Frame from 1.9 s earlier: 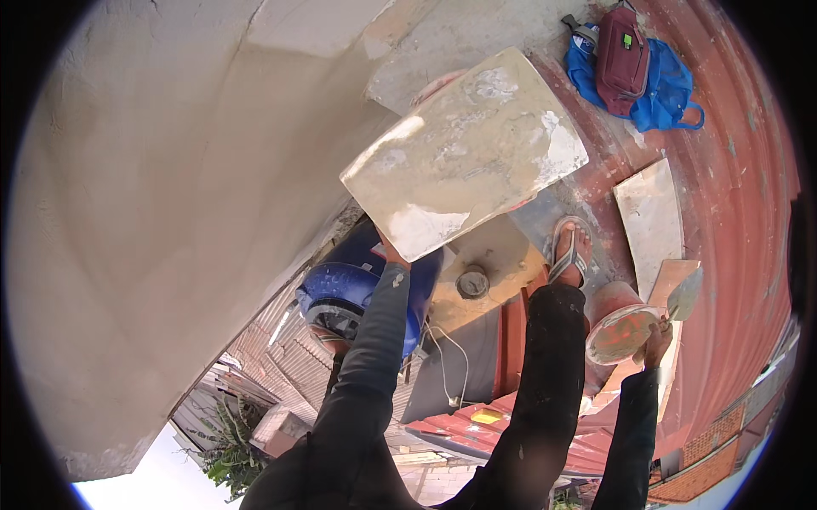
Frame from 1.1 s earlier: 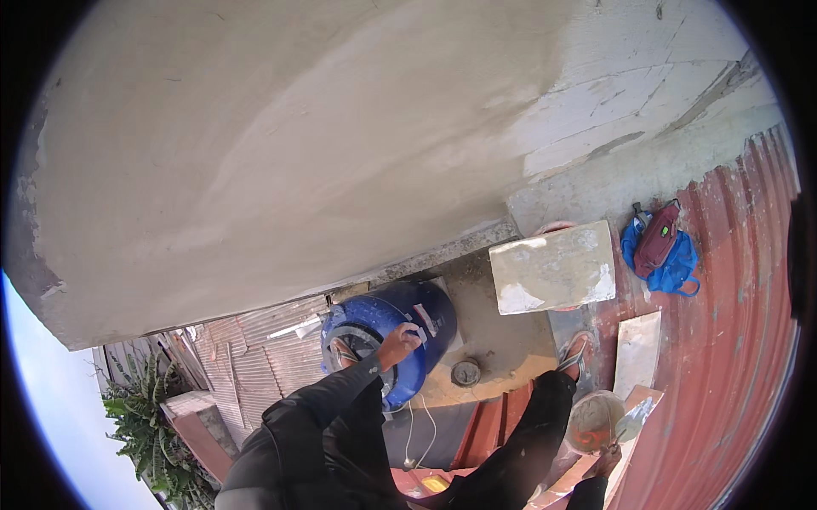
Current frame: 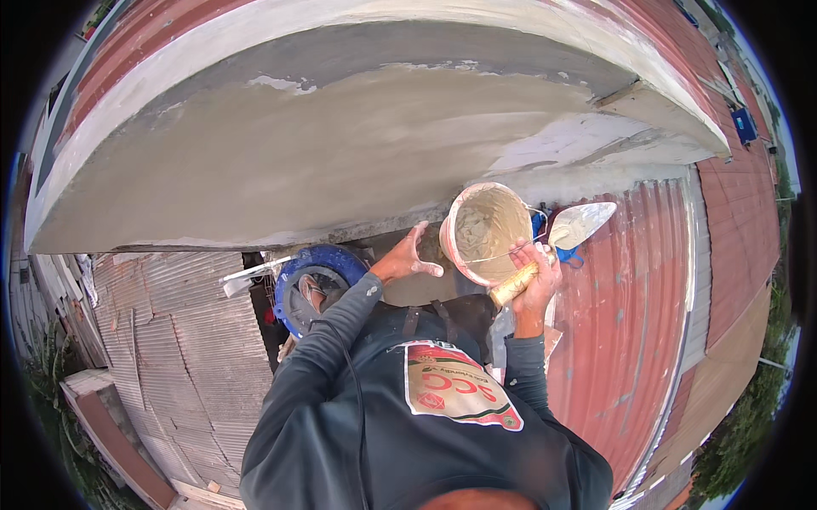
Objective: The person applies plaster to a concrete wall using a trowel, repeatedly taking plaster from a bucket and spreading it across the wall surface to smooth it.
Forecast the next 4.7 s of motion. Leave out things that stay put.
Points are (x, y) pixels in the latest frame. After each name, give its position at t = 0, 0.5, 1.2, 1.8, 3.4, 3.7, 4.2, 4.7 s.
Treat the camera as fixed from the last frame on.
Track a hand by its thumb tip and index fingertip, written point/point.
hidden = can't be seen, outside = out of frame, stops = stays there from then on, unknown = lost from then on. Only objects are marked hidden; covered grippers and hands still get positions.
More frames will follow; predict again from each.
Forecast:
small red plaster bucket: (486, 233) (414, 224) (323, 269) (296, 272) (306, 251) (310, 245) (321, 246) (326, 239)
wooden-handled trowel: (555, 247) (437, 170) (369, 252) (340, 243) (368, 258) (353, 242) (368, 256) (388, 217)
left hand: (442, 273)/(426, 224) (408, 238)/(381, 216) (302, 264)/(294, 275) (277, 275)/(269, 272) (310, 247)/(297, 259) (307, 244)/(293, 263) (321, 241)/(306, 261) (334, 229)/(318, 242)
right hand: (535, 247)/(541, 243) (414, 197)/(422, 189) (382, 268)/(383, 254) (352, 259)/(358, 257) (375, 276)/(386, 271) (364, 272)/(371, 268) (383, 285)/(391, 278) (399, 243)/(408, 240)

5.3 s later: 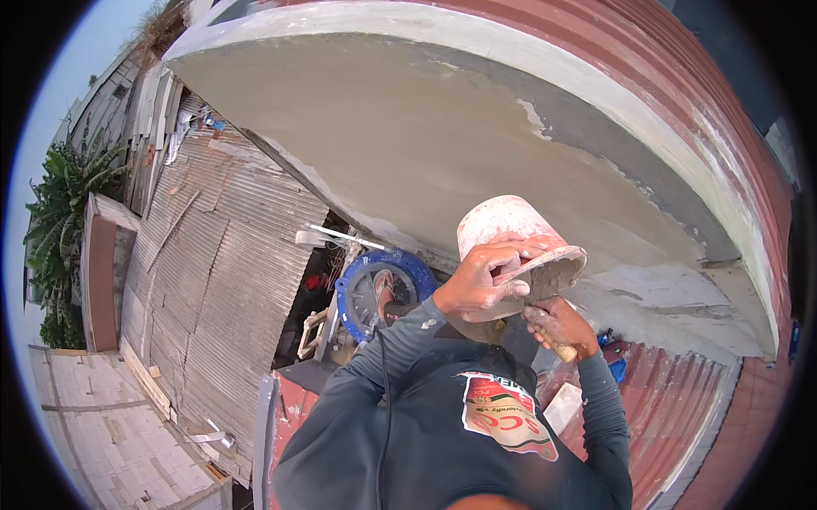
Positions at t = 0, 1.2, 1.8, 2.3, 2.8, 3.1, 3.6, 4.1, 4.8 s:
small red plaster bucket: (517, 252) (554, 317) (543, 303) (533, 306) (547, 310) (541, 301) (554, 301) (590, 308) (625, 307)
wooden-handled trowel: (531, 319) (566, 357) (563, 341) (573, 343) (556, 352) (536, 326) (563, 345) (605, 335) (607, 399)
left hand: (525, 296)/(513, 277) (544, 296)/(534, 296) (533, 287)/(524, 288) (524, 292)/(513, 293) (544, 298)/(530, 297) (545, 289)/(529, 288) (561, 292)/(542, 290) (597, 310)/(582, 301) (638, 357)/(650, 339)
right hand: (527, 313)/(528, 324) (568, 369)/(558, 374) (559, 343)/(552, 346) (568, 340)/(560, 344) (554, 369)/(551, 374) (521, 343)/(527, 347) (559, 355)/(566, 356) (587, 351)/(593, 354) (607, 380)/(608, 384)

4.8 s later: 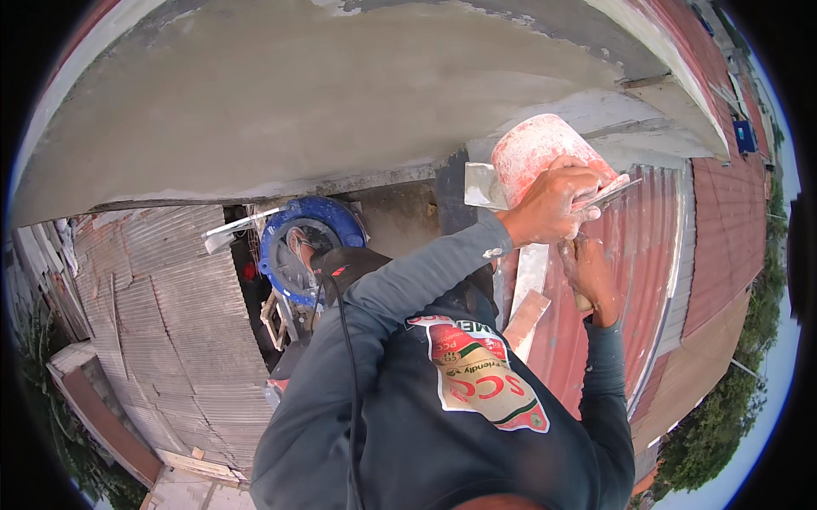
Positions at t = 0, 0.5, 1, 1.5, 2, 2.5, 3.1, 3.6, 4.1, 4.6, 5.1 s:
small red plaster bucket: (551, 166) (571, 172) (525, 187) (465, 185) (431, 187) (443, 183) (475, 151) (466, 138) (455, 150) (417, 170) (398, 206)
wooden-handled trowel: (574, 265) (573, 276) (527, 233) (515, 224) (493, 202) (525, 214) (490, 199) (441, 220) (512, 209) (516, 212) (496, 195)
left hand: (594, 219)/(600, 195) (604, 245)/(620, 211) (518, 177)/(498, 177) (438, 170)/(428, 176) (406, 176)/(394, 185) (422, 173)/(410, 180) (471, 149)/(434, 145) (414, 120)/(388, 114) (421, 128)/(405, 121) (383, 149)/(369, 160) (364, 195)/(351, 207)
right hand: (565, 246)/(569, 248) (572, 255)/(557, 261) (545, 248)/(527, 253) (524, 238)/(512, 242) (487, 202)/(484, 209) (518, 221)/(514, 228) (485, 210)/(489, 225) (464, 215)/(443, 238) (531, 232)/(518, 243) (514, 230)/(508, 236) (485, 198)/(485, 204)

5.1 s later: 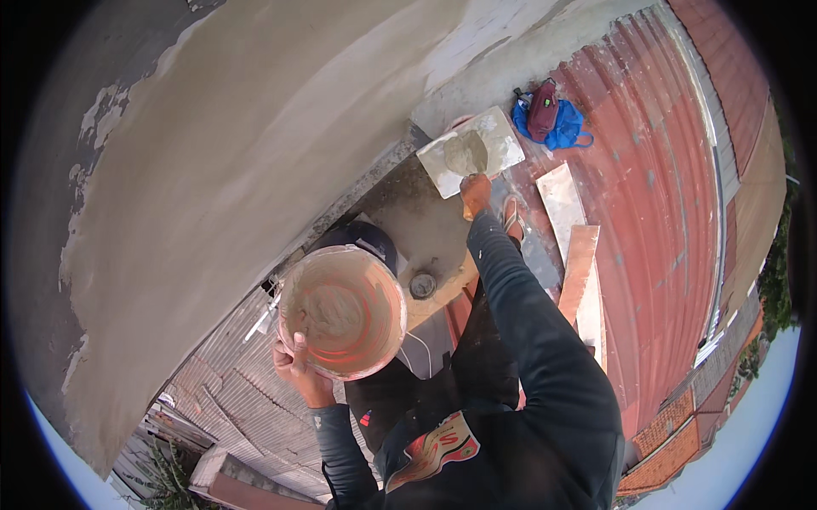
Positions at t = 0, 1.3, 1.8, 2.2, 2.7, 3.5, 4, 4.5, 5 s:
small red plaster bucket: (342, 312) (295, 311) (235, 373) (242, 389) (257, 389) (268, 403) (271, 401) (272, 405) (283, 409)
wooden-handled trowel: (474, 166) (376, 321) (354, 326) (361, 346) (236, 160) (308, 150) (270, 168) (258, 173) (254, 259)
left hand: (298, 335)/(296, 353) (259, 334)/(237, 335) (226, 399)/(213, 403) (218, 399)/(209, 404) (237, 407)/(236, 414) (253, 426)/(255, 436) (253, 422)/(255, 435) (259, 423)/(261, 433) (279, 430)/(281, 438)
right hand: (463, 178)/(467, 182) (426, 348)/(415, 328) (446, 336)/(416, 329) (421, 357)/(393, 331) (281, 173)/(289, 134) (339, 165)/(337, 134) (313, 176)/(314, 150) (302, 178)/(298, 149) (270, 266)/(267, 248)

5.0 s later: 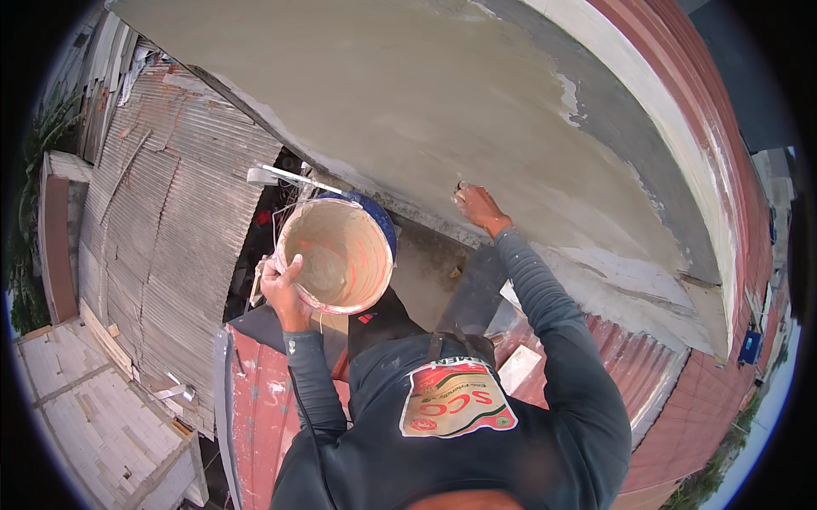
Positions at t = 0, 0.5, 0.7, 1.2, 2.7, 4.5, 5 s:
small red plaster bucket: (333, 254) (320, 257) (330, 247) (339, 246) (455, 219) (477, 239) (494, 240)
wooden-handled trowel: (453, 182) (486, 189) (491, 152) (491, 188) (467, 228) (467, 263) (519, 236)
left hand: (297, 258)/(286, 264) (286, 261)/(278, 266) (293, 253)/(282, 257) (303, 250)/(291, 252) (411, 198)/(397, 194) (449, 222)/(424, 214) (486, 249)/(456, 232)
right hand: (457, 199)/(465, 191) (487, 202)/(496, 197) (501, 180)/(508, 179) (493, 206)/(499, 204) (483, 260)/(488, 259) (481, 304)/(486, 303) (501, 280)/(506, 277)

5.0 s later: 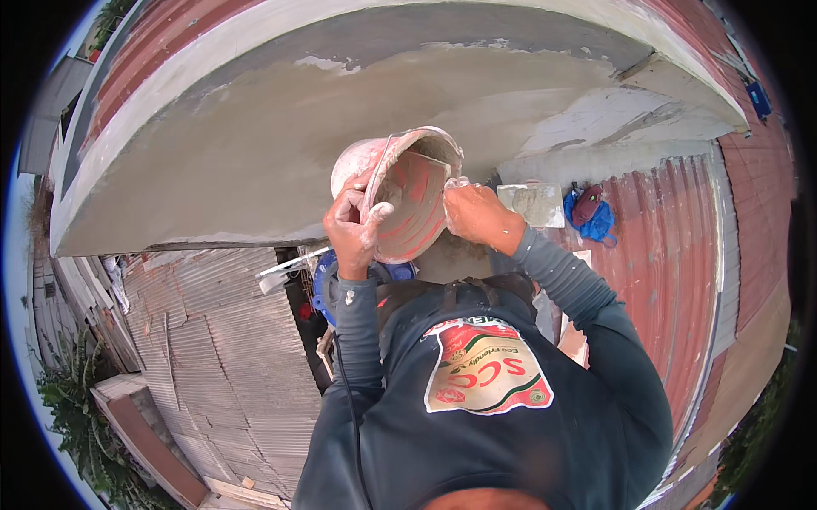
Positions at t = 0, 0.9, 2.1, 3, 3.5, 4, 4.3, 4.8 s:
small red plaster bucket: (398, 194) (495, 185) (466, 205) (443, 204) (356, 222) (315, 226) (283, 241) (296, 233)
wooden-handled trowel: (442, 172) (524, 226) (564, 228) (558, 227) (445, 230) (388, 216) (427, 200) (411, 211)
left hand: (393, 204)/(371, 210) (457, 176)/(444, 184) (437, 195)/(429, 205) (408, 200)/(401, 204) (316, 232)/(310, 223) (282, 263)/(270, 260) (263, 284)/(247, 272) (270, 263)/(261, 269)
right hand: (456, 215)/(459, 210) (547, 249)/(529, 255) (556, 232)/(553, 239) (551, 246)/(549, 245) (475, 256)/(472, 238) (427, 213)/(419, 232) (458, 204)/(454, 218) (450, 207)/(450, 215)

